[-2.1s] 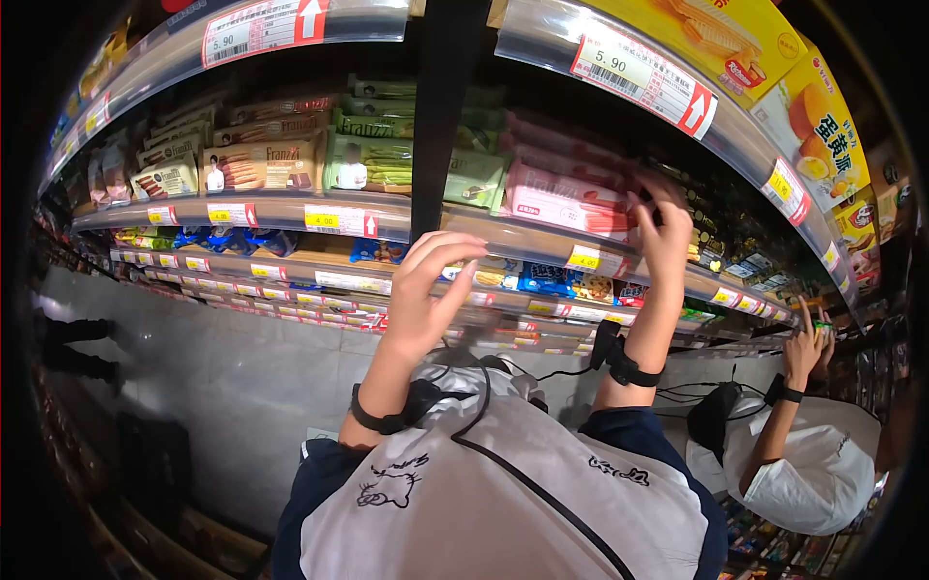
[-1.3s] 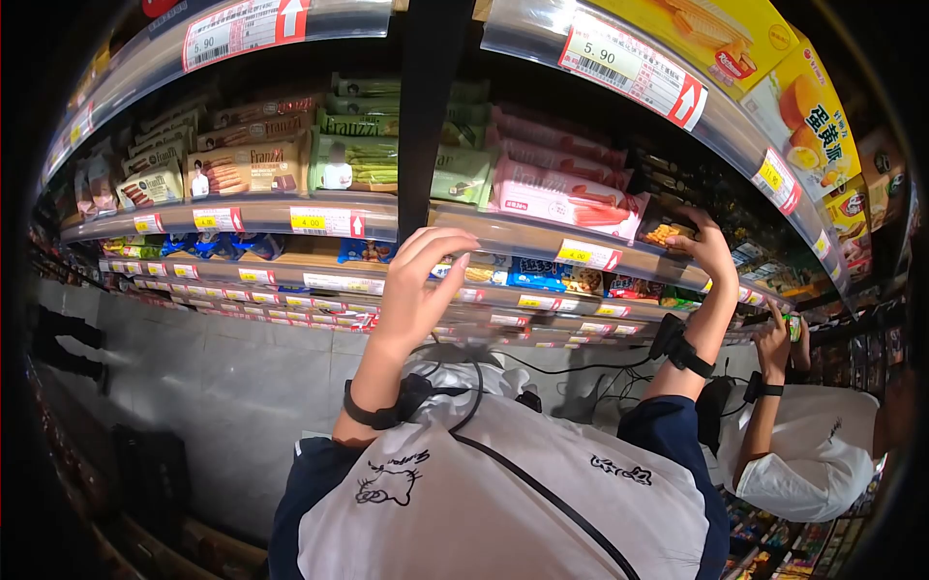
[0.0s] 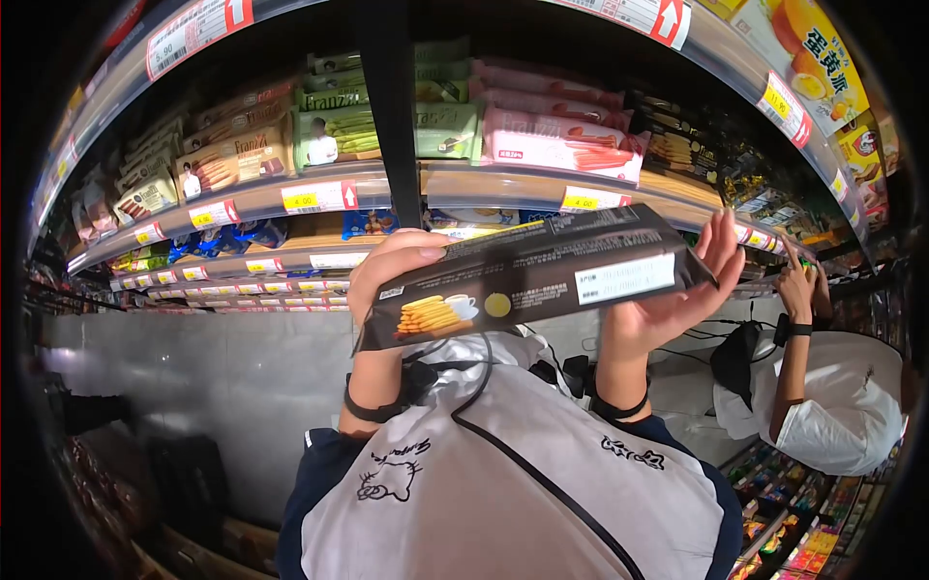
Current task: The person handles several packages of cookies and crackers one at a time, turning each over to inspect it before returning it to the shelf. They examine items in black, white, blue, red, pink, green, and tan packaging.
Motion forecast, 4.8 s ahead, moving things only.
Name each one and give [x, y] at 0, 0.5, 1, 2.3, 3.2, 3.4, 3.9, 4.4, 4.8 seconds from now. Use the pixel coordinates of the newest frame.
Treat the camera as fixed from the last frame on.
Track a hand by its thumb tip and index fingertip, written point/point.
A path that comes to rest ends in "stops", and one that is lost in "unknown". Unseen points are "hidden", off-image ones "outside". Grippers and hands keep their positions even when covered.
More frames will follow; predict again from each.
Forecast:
pink Franzzi cookie pack: [562, 148] [562, 148] [562, 148] [544, 140] [556, 186] [545, 248] [490, 288] [476, 296] [489, 285]
black cookie pack: [530, 275] [523, 277] [534, 268] [687, 182] stops
left hand: [448, 287]/[430, 248] [441, 282]/[415, 247] [494, 276]/[502, 242] [483, 233]/[491, 196] [498, 248]/[445, 171] [483, 286]/[467, 244] [389, 298]/[356, 273] [386, 312]/[349, 284] [408, 303]/[369, 267]
right hand: [605, 258]/[746, 250] [572, 290]/[748, 313] [565, 281]/[557, 249] [566, 152]/[568, 118] [572, 202]/[560, 173] [531, 267]/[510, 261] [592, 314]/[720, 221] [537, 294]/[652, 215] [555, 283]/[655, 215]

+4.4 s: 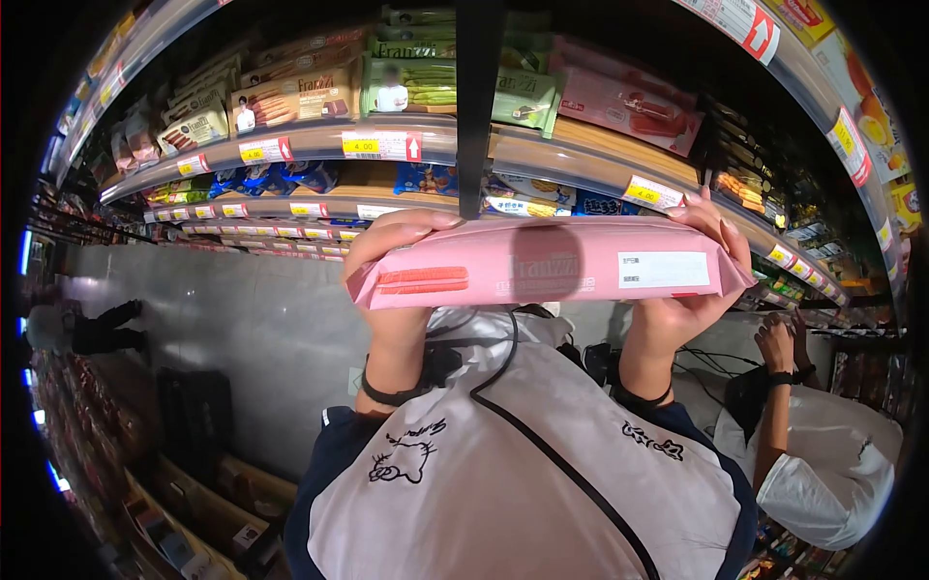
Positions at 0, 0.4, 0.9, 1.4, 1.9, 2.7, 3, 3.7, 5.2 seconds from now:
pink Franzzi cookie pack: [549, 262] [561, 255] [564, 235] [551, 232] [603, 173] [622, 127] [610, 125] stops
green Franzzi cookie pack: [447, 90] [447, 90] [447, 90] [447, 90] [447, 90] [447, 90] [447, 90] outside [605, 271]
left hand: [449, 264]/[414, 229] [475, 259]/[439, 216] [485, 258]/[442, 207] [494, 243]/[504, 203] [502, 213]/[470, 151] [485, 204]/[467, 156] [485, 203]/[469, 161] [467, 205]/[467, 177] unknown
right hand: [605, 273]/[726, 217] [623, 265]/[725, 219] [622, 235]/[733, 193] [578, 250]/[580, 211] [635, 196]/[631, 161] [646, 112]/[643, 85] [534, 110]/[528, 75] [533, 42]/[538, 4] [668, 269]/[806, 250]

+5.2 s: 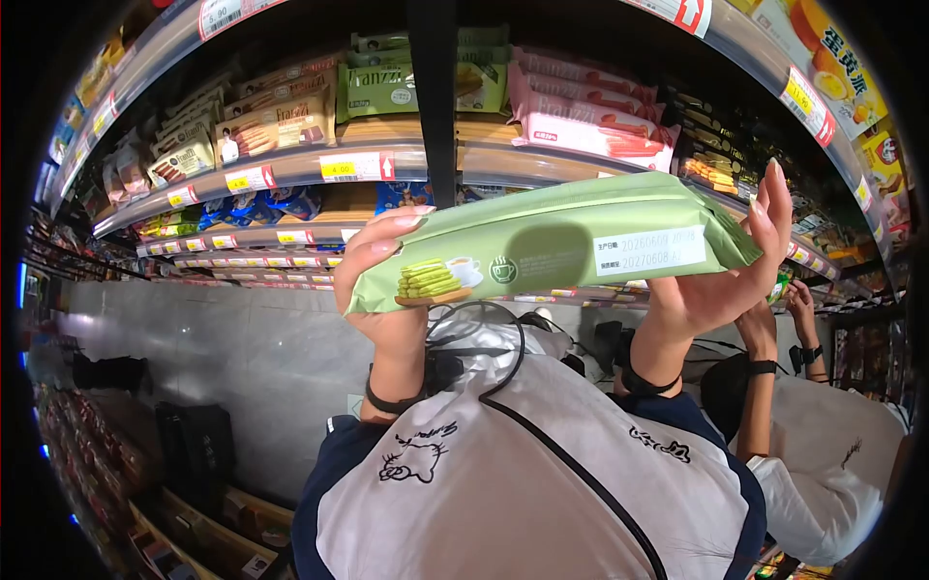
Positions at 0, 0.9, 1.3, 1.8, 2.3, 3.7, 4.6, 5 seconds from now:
green Franzzi cookie pack: [549, 244] [595, 132] [528, 42] [410, 74] [412, 91] [406, 106] stops
tan Franzzi cookie pack: [271, 130] [271, 130] [271, 130] [271, 130] [271, 130] [284, 123] [269, 86] [224, 114]
right hand: [622, 243]/[757, 196] [660, 175]/[668, 140] [559, 52]/[568, 23] [455, 40]/[451, 23] [458, 63]/[452, 48] [408, 112]/[448, 67] [416, 112]/[449, 67] [409, 106]/[430, 73]

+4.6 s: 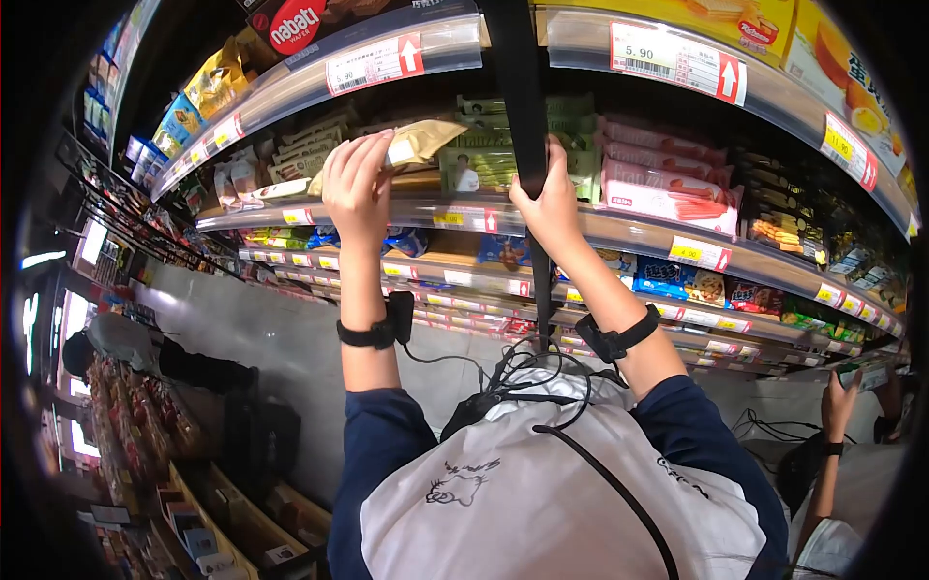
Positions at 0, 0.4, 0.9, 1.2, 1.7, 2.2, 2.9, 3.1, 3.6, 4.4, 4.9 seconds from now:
tan Franzzi cookie pack: [395, 148] [441, 199] [416, 209] [369, 154] [388, 170] [383, 182] [379, 175] stops
cream-white Franzzi cookie pack: [283, 188] [283, 188] [283, 188] [283, 188] [283, 188] [283, 188] [297, 189] [285, 180] [346, 209] [299, 206] [302, 185]
left hand: [380, 168]/[387, 133] [423, 218]/[429, 173] [431, 215]/[441, 163] [366, 163]/[358, 132] [382, 166]/[403, 146] [389, 155]/[403, 130] [280, 195]/[285, 179] [268, 195]/[270, 174] [320, 232]/[322, 196] [278, 212]/[289, 193] [282, 181]/[292, 171]

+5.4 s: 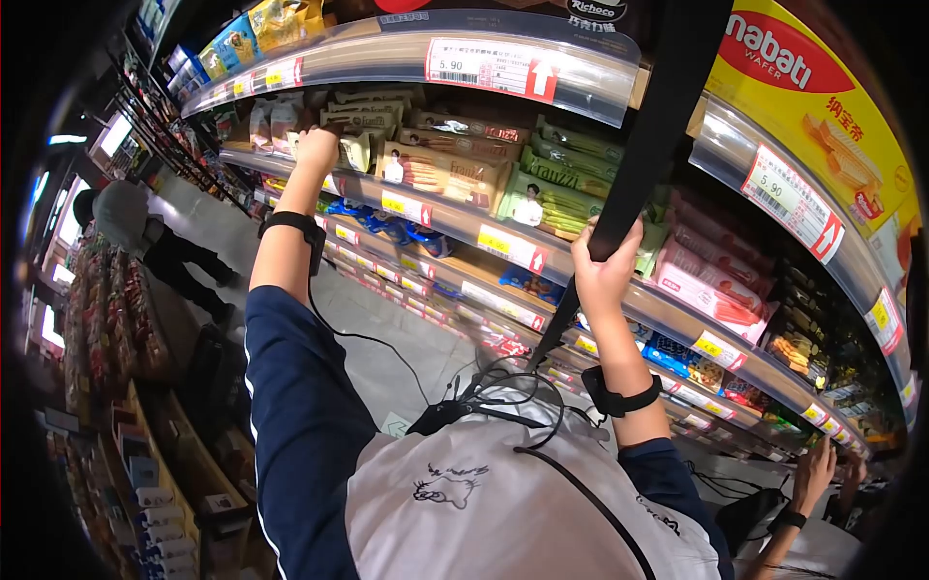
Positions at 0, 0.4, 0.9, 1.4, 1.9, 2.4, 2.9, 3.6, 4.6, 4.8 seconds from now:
cream-white Franzzi cookie pack: [343, 151] [340, 153] [338, 152] [339, 151] [323, 151] [319, 151] [319, 151] [333, 149] [339, 158] [339, 158]
left hand: [330, 141]/[340, 125] [356, 176]/[344, 139] [368, 168]/[349, 139] [380, 130]/[377, 121] [373, 133]/[378, 124] [367, 116]/[367, 110] [358, 118]/[353, 106] [372, 130]/[345, 118] [460, 186]/[464, 146] [445, 186]/[455, 147]

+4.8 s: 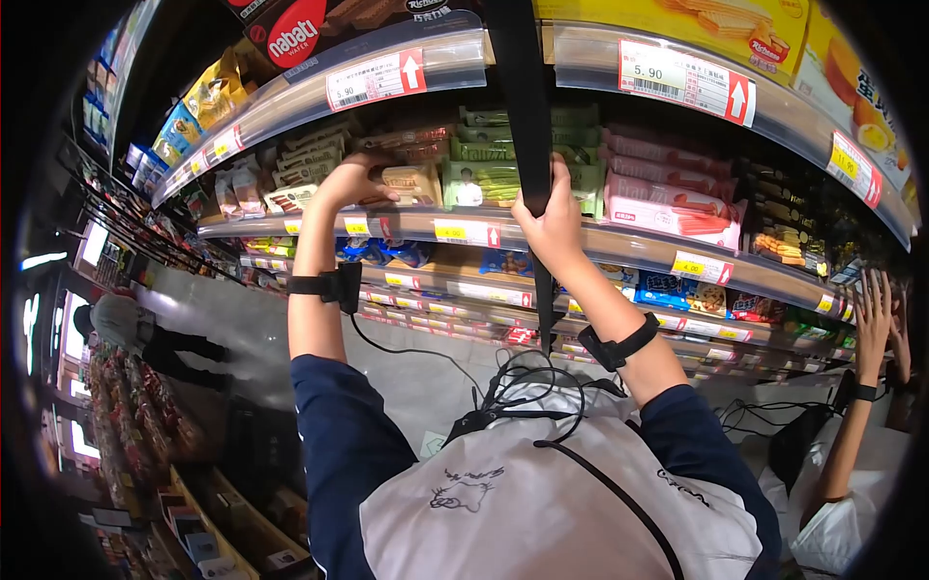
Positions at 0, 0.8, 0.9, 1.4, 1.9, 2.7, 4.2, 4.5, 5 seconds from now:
green Franzzi cookie pack: [509, 187] [509, 187] [509, 187] [509, 187] [509, 187] [509, 187] [442, 240] [473, 278] [384, 196]
tan Franzzi cookie pack: [390, 186] [401, 211] [406, 255] [434, 275] [358, 166] [391, 182] [379, 205] stops
left hand: [393, 197]/[392, 161] [396, 237]/[391, 198] [407, 274]/[406, 227] [414, 302]/[429, 249] [359, 177]/[362, 150] [397, 185]/[414, 148] [358, 275]/[353, 242] [379, 305]/[371, 275] [340, 241]/[325, 225]

